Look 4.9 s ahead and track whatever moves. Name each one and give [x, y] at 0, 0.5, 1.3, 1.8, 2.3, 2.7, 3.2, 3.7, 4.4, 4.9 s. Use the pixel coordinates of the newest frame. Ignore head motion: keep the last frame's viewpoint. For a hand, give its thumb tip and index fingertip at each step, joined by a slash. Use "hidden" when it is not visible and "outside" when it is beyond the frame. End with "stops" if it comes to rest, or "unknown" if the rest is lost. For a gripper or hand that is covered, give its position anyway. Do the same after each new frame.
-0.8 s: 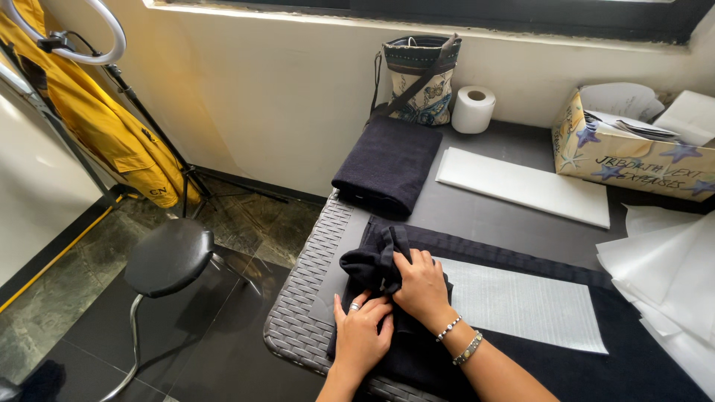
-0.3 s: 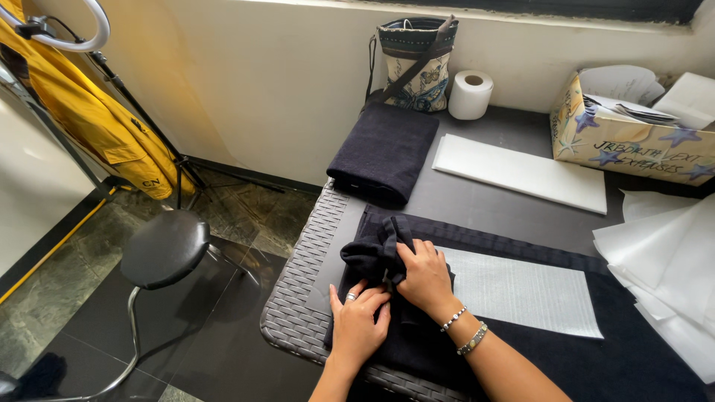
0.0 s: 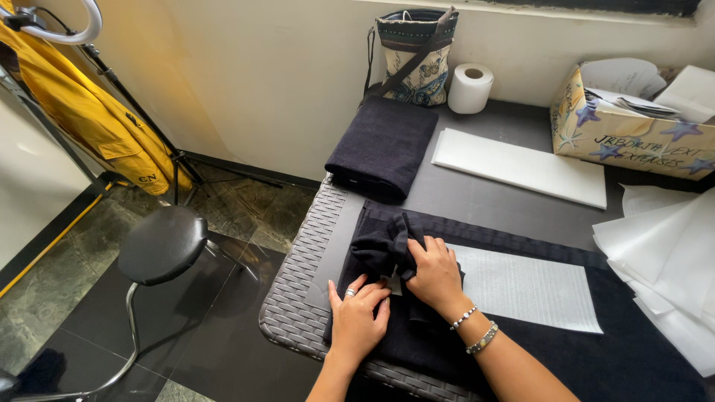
crumpled black cloth: [391, 249] [413, 251] [436, 253] [449, 254] [463, 255] [468, 264] [493, 268] [523, 274] [566, 271] [575, 274]
right hand: [414, 270]/[409, 246] [428, 272]/[428, 248] [446, 274]/[451, 255] [460, 277]/[465, 256] [473, 280]/[479, 264] [479, 284]/[487, 258] [507, 294]/[511, 269] [532, 295]/[541, 278] [574, 291]/[583, 282] [583, 295]/[593, 288]

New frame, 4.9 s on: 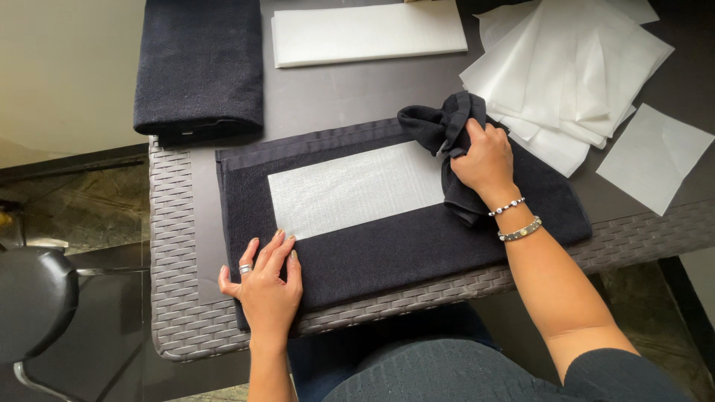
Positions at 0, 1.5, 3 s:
crumpled black cloth: [450, 134] [359, 193] [232, 222]
left hand: [293, 256]/[294, 241] [292, 251]/[291, 240] [258, 264]/[214, 253]
right hand: [462, 151]/[468, 140] [389, 212]/[373, 188] [272, 249]/[249, 223]

